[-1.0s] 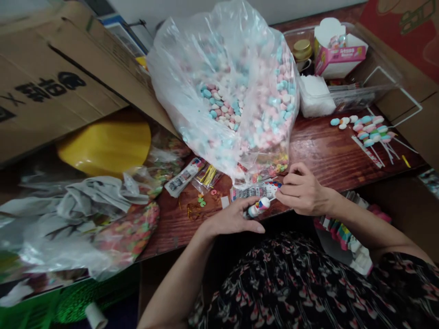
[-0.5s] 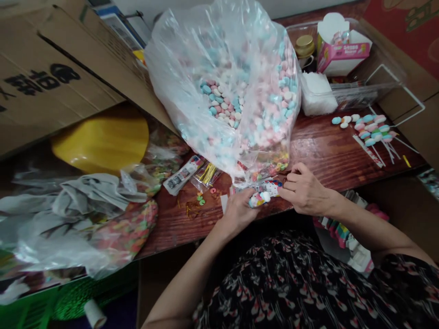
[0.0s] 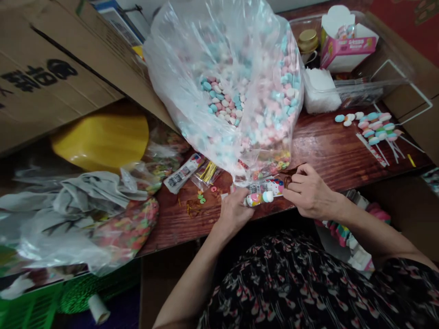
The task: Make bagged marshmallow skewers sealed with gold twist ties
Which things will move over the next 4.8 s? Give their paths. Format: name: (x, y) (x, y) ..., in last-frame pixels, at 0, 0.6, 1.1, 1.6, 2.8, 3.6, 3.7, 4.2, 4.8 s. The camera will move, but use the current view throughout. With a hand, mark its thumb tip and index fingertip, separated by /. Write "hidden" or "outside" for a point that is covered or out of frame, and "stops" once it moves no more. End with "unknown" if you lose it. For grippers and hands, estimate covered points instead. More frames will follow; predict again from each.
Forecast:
bagged marshmallow skewer: (259, 198) (261, 202) (255, 193) (254, 202) hidden (256, 204) (256, 203) (269, 194) (259, 201)
left hand: (252, 202)/(251, 203) (268, 207)/(266, 202) (252, 186)/(254, 190) unknown
right hand: (290, 194)/(289, 200) (270, 197)/(273, 200) (267, 180)/(261, 173) (256, 185)/(253, 186) (272, 209)/(274, 210) (287, 170)/(285, 171) (288, 169)/(286, 170) (296, 163)/(294, 166) (277, 167)/(279, 164)

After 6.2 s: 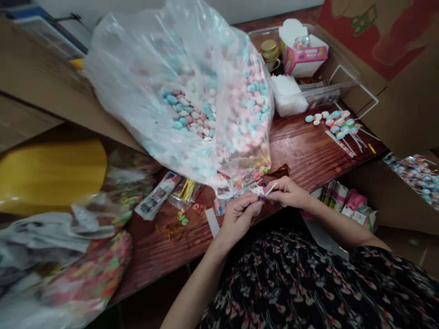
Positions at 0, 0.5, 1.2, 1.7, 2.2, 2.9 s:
bagged marshmallow skewer: (255, 207) (242, 222) (247, 234) (244, 245) (244, 214) (222, 230)
gold twist tie: (263, 197) (238, 200) (251, 209) (262, 226) hidden hidden
left hand: (261, 204)/(264, 206) (246, 205)/(249, 207) (258, 216)/(257, 225) (267, 247)/(265, 247) (252, 224)/(249, 221) (231, 231)/(232, 212)
right hand: (266, 196)/(266, 201) (248, 202)/(238, 204) (257, 218)/(262, 218) (270, 240)/(266, 237) (262, 215)/(263, 216) (230, 221)/(229, 223)

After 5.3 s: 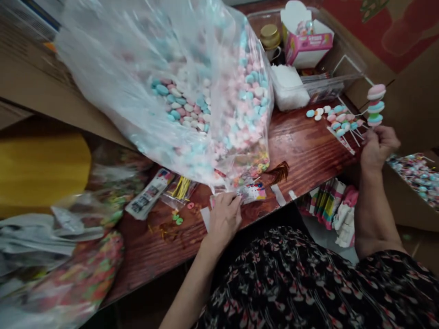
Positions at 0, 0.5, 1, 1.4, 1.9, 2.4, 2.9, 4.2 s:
pink-tipped marshmallow skewer: (375, 107) (279, 186) (283, 187) (284, 190) (281, 198) (280, 200) (265, 202) (244, 229)
printed clear candy bag: (247, 193) (248, 195) (250, 193) (250, 196) (249, 198) (252, 198) (255, 200) (244, 224)
left hand: (241, 201)/(243, 199) (233, 197)/(234, 200) (244, 200)/(246, 198) (243, 197)/(244, 198) (242, 198)/(244, 198) (243, 199)/(245, 199) (244, 201)/(246, 202) (250, 208)/(255, 198)
right hand: (334, 140)/(331, 137) (302, 189)/(296, 189) (303, 195)/(299, 195) (303, 197)/(300, 198) (300, 205)/(297, 207) (302, 208)/(298, 209) (288, 208)/(282, 208) (264, 195)/(262, 202)

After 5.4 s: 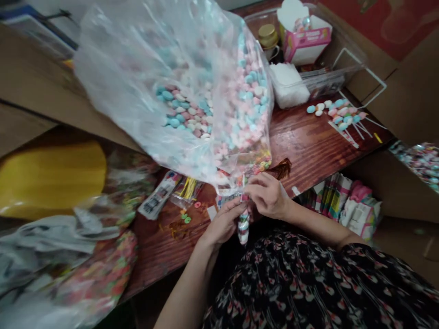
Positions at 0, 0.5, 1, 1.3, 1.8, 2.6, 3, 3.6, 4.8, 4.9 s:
pink-tipped marshmallow skewer: (244, 224) (250, 215) (254, 207) (254, 203) (250, 217) (246, 216) (245, 214) (247, 235) (250, 216) (249, 217)
printed clear candy bag: (244, 221) (250, 212) (254, 205) (254, 201) (249, 215) (245, 214) (245, 212) (249, 233) (251, 214) (250, 215)
gold twist tie: hidden hidden hidden hidden hidden (248, 193) (246, 195) (260, 218) (255, 192) (255, 196)
right hand: (251, 196)/(243, 197) (262, 211)/(267, 213) (294, 168)/(291, 170) (278, 172)/(277, 175) (275, 168)/(273, 170) (251, 195)/(244, 187) (254, 197)/(253, 197) (268, 220)/(269, 219) (260, 198)/(249, 195) (262, 199)/(253, 200)

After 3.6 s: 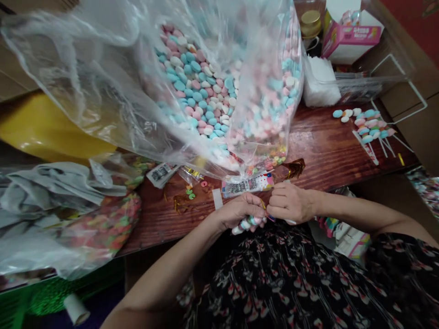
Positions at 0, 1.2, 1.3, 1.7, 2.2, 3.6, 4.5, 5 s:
pink-tipped marshmallow skewer: (250, 224) (257, 206) (256, 208) (251, 218) (255, 214) (251, 174) (245, 201) (220, 239)
printed clear candy bag: (252, 223) (259, 204) (258, 206) (253, 218) (256, 213) (252, 177) (247, 200) (220, 235)
gold twist tie: (265, 211) (267, 185) (266, 189) (269, 209) hidden (261, 206) (260, 201) (220, 209)
left hand: (267, 216)/(264, 220) (269, 191)/(267, 192) (269, 194)/(268, 197) (270, 216)/(268, 217) (262, 224)/(263, 223) (248, 178)/(216, 139) (247, 206)/(253, 198) (221, 229)/(220, 215)
right hand: (273, 215)/(273, 214) (272, 191)/(261, 186) (274, 193)/(264, 191) (272, 208)/(263, 214) (271, 215)/(269, 215) (259, 199)/(265, 204) (262, 195)/(262, 193) (281, 211)/(277, 219)

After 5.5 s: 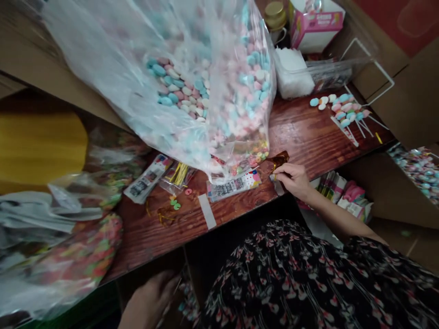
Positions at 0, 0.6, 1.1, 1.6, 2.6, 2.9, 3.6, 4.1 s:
blue-tipped marshmallow skewer: hidden hidden (359, 114) (311, 139) (277, 176) (273, 177) (271, 182) (269, 177)
printed clear candy bag: (233, 186) (242, 175) (246, 177) (241, 181) stops
left hand: (179, 274)/(181, 275) (235, 186)/(241, 183) (238, 185)/(240, 185) (232, 184)/(234, 185) (233, 181)/(235, 181) (233, 181)/(234, 181) stops
right hand: (278, 174)/(275, 176) (343, 132)/(341, 128) (364, 123)/(357, 126) (325, 155)/(323, 154) (301, 181)/(296, 183) (297, 183)/(291, 183) (296, 187)/(290, 184) (296, 177)/(288, 176)

